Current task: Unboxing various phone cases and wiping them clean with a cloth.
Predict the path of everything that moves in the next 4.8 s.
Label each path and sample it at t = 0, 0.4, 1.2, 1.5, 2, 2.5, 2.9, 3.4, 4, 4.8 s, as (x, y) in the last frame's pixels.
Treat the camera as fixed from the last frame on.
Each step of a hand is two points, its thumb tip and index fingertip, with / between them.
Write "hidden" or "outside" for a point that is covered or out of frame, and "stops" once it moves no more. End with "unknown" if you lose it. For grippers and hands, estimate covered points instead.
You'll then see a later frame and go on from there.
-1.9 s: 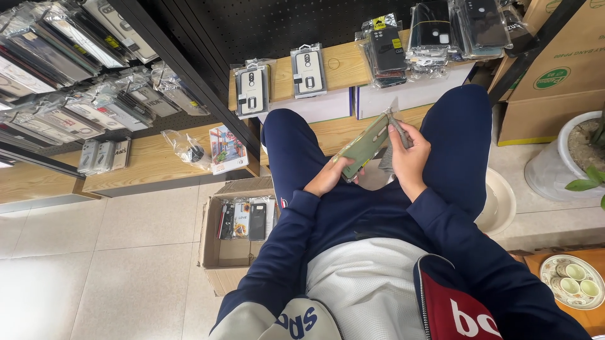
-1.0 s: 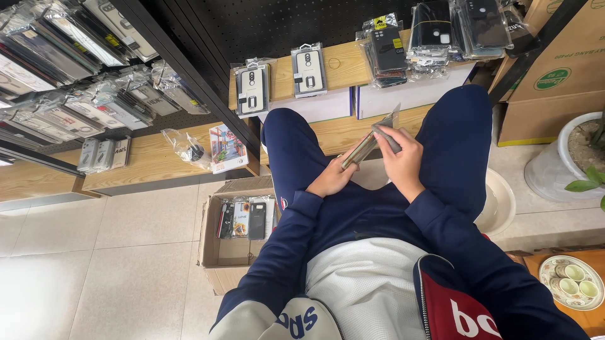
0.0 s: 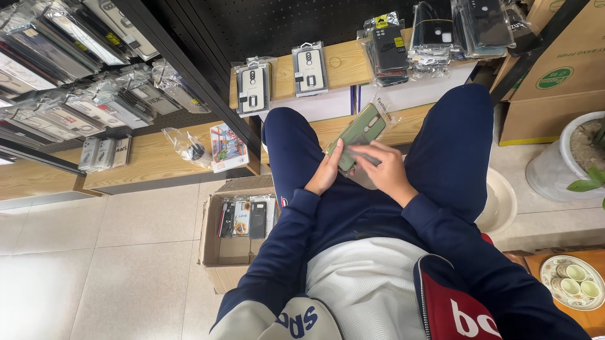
green phone case in plastic bag: (358, 136) (366, 150) (349, 134) (347, 137) (359, 144) (364, 150) (355, 138) (354, 131) (346, 128) (339, 126)
gray wiping cloth: (364, 160) (396, 142) (382, 143) (358, 160) (362, 163) (374, 152) (369, 155) (373, 163) (369, 154) (359, 156)
left hand: (357, 135)/(356, 140) (367, 153)/(367, 153) (330, 132)/(346, 137) (323, 134)/(346, 141) (339, 134)/(358, 143) (338, 141)/(367, 150) (332, 135)/(357, 140) (357, 145)/(351, 127) (342, 137)/(340, 127) (335, 134)/(331, 123)
right hand: (356, 154)/(348, 148) (388, 125)/(390, 121) (370, 137)/(370, 132) (347, 159)/(343, 153) (352, 156)/(344, 152) (365, 143)/(360, 137) (357, 150)/(351, 142) (356, 148)/(357, 141) (359, 151)/(360, 145) (351, 160)/(350, 153)

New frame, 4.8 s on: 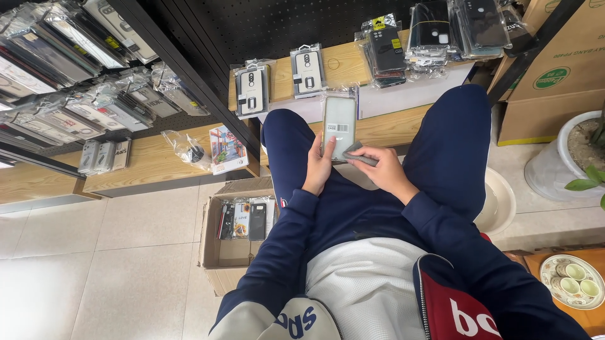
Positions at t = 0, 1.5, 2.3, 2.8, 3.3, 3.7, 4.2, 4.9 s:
green phone case in plastic bag: (338, 127) (369, 150) (359, 140) (369, 148) (362, 141) (341, 127) (362, 140) (368, 145)
gray wiping cloth: (358, 157) (375, 149) (364, 155) (390, 140) (387, 141) (364, 153) (394, 141) (397, 143)
left hand: (335, 135)/(330, 124) (364, 183)/(364, 147) (362, 171)/(351, 139) (363, 180)/(361, 145) (366, 173)/(353, 138) (352, 157)/(335, 127) (365, 173)/(357, 140) (363, 176)/(364, 144)
right hand: (350, 160)/(350, 154) (363, 146)/(363, 140) (358, 158)/(353, 151) (376, 134)/(380, 131) (377, 134)/(381, 129) (352, 155)/(353, 147) (382, 131)/(386, 126) (391, 126)/(394, 122)

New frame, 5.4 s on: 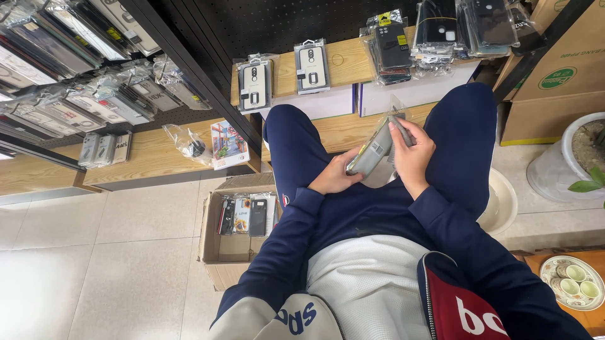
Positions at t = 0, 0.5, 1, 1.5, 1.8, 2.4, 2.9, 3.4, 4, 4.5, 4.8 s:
green phone case in plastic bag: (373, 148) (372, 147) (370, 144) (363, 132) (358, 128) (355, 130) (350, 132) (361, 138) (326, 125) (346, 123) (355, 111)
gray wiping cloth: (400, 136) (392, 138) (381, 143) (388, 137) (383, 148) (377, 154) (378, 156) (379, 149) (362, 169) (370, 169) (372, 167)
left hand: (363, 177)/(372, 149) (360, 172)/(371, 144) (359, 171)/(367, 141) (361, 163)/(356, 132) (359, 161)/(354, 138) (360, 155)/(353, 131) (349, 142)/(335, 122) (357, 147)/(354, 129) (324, 131)/(312, 121) (344, 139)/(344, 131) (342, 137)/(344, 128)
right hand: (391, 125)/(394, 120) (379, 131)/(382, 127) (368, 138)/(370, 133) (378, 130)/(382, 126) (373, 133)/(377, 128) (360, 143)/(363, 136) (368, 137)/(370, 131) (366, 141)/(364, 134) (348, 156)/(350, 154) (361, 143)/(363, 143) (368, 134)/(366, 137)

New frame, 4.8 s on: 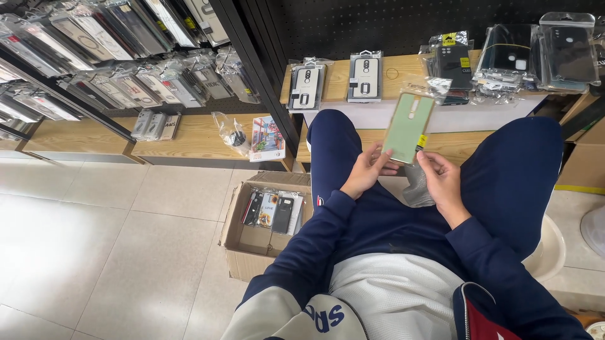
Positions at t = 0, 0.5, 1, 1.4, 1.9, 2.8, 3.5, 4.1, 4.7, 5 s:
green phone case in plastic bag: (408, 127) (313, 87) (303, 87) (302, 88) (304, 82) stops
gray wiping cloth: (417, 186) (414, 185) (415, 186) (415, 187) (415, 186) (416, 187) (415, 187) (415, 186) (415, 183) (434, 165)
white phone case in retail box: (365, 77) (365, 77) (365, 77) (365, 77) (365, 77) (367, 79) (380, 81) (377, 83) (373, 93) (385, 139)
left hand: (391, 151)/(393, 143) (311, 109)/(302, 106) (303, 99)/(283, 102) (300, 108)/(284, 116) (309, 98)/(303, 108) (364, 102)/(356, 96) (370, 93)/(367, 94) (375, 102)/(371, 107) (373, 112)/(366, 110) (380, 165)/(379, 142)
right hand: (419, 153)/(416, 155) (416, 156)/(411, 158) (416, 158)/(410, 159) (414, 159)/(411, 160) (414, 159)/(410, 162) (412, 158)/(409, 161) (412, 159)/(409, 162) (412, 159)/(409, 162) (408, 170)/(416, 161) (430, 156)/(436, 150)

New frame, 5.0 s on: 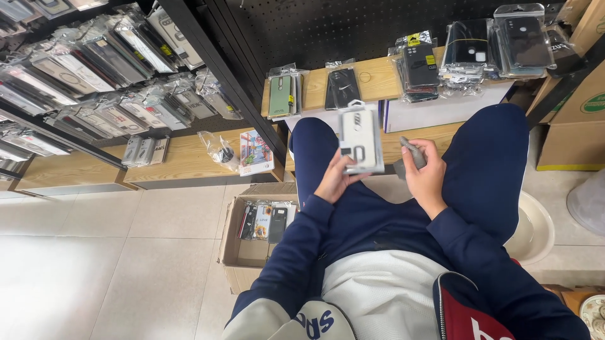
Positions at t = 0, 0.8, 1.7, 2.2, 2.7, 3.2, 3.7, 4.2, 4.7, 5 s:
gray wiping cloth: (408, 158) (389, 162) (374, 168) (414, 147) (414, 148) (385, 161) (383, 161) (400, 154) (368, 171) (380, 164)
white phone case in retail box: (359, 139) (372, 146) (358, 137) (389, 160) (390, 165) (383, 154) (385, 161) (388, 163) (363, 145) (352, 141)
left hand: (357, 164)/(355, 142) (362, 175)/(366, 150) (354, 168)/(352, 142) (369, 186)/(380, 155) (371, 188)/(382, 161) (370, 181)/(373, 152) (375, 184)/(379, 154) (370, 185)/(380, 156) (356, 147)/(352, 138) (341, 143)/(337, 136)
right hand: (404, 150)/(409, 143) (384, 164)/(377, 157) (373, 178)/(364, 172) (406, 147)/(401, 136) (405, 149)/(402, 138) (380, 167)/(369, 159) (377, 169)/(370, 162) (389, 157)/(384, 148) (368, 180)/(358, 176) (372, 170)/(366, 162)

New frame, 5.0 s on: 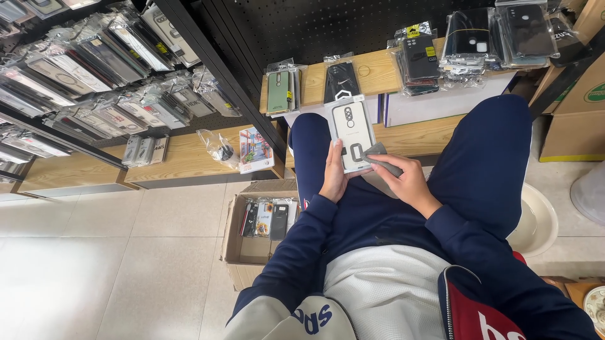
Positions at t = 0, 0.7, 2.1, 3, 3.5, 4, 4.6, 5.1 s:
gray wiping cloth: (381, 159) (421, 149) (387, 164) (415, 151) (418, 145) (371, 170) (372, 170) (408, 158)
white phone case in retail box: (353, 136) (386, 158) (364, 135) (388, 161) (387, 163) (374, 148) (374, 151) (385, 163)
left hand: (341, 138)/(337, 131) (373, 157)/(375, 148) (346, 141)/(357, 139) (379, 165)/(386, 163) (385, 171)/(390, 156) (357, 143)/(377, 150) (362, 149)/(378, 156) (382, 163)/(387, 160)
right hand: (373, 165)/(366, 157) (419, 134)/(418, 128) (381, 161)/(377, 156) (412, 139)/(411, 132) (413, 140)/(408, 129) (366, 173)/(356, 169) (372, 172)/(359, 166) (406, 144)/(398, 133)

